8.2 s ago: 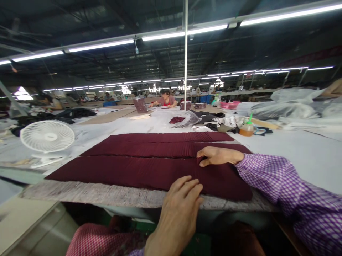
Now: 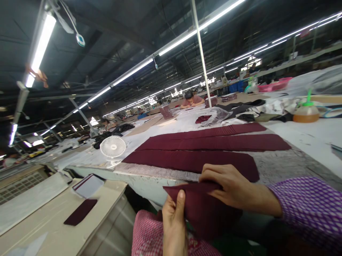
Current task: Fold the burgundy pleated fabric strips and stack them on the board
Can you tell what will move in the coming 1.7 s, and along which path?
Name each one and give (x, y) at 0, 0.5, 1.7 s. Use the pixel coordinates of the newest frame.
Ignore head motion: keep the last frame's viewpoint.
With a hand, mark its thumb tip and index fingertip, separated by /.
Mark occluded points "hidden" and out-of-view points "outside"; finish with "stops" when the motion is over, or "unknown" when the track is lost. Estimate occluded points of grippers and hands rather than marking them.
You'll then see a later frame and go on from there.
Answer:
small burgundy pleated fabric piece: (204, 208) (206, 200) (191, 198)
left hand: (182, 194)/(184, 187) (185, 192)/(184, 186) (176, 192)/(173, 183)
right hand: (200, 187)/(199, 185) (198, 181)/(192, 180) (197, 195)/(186, 187)

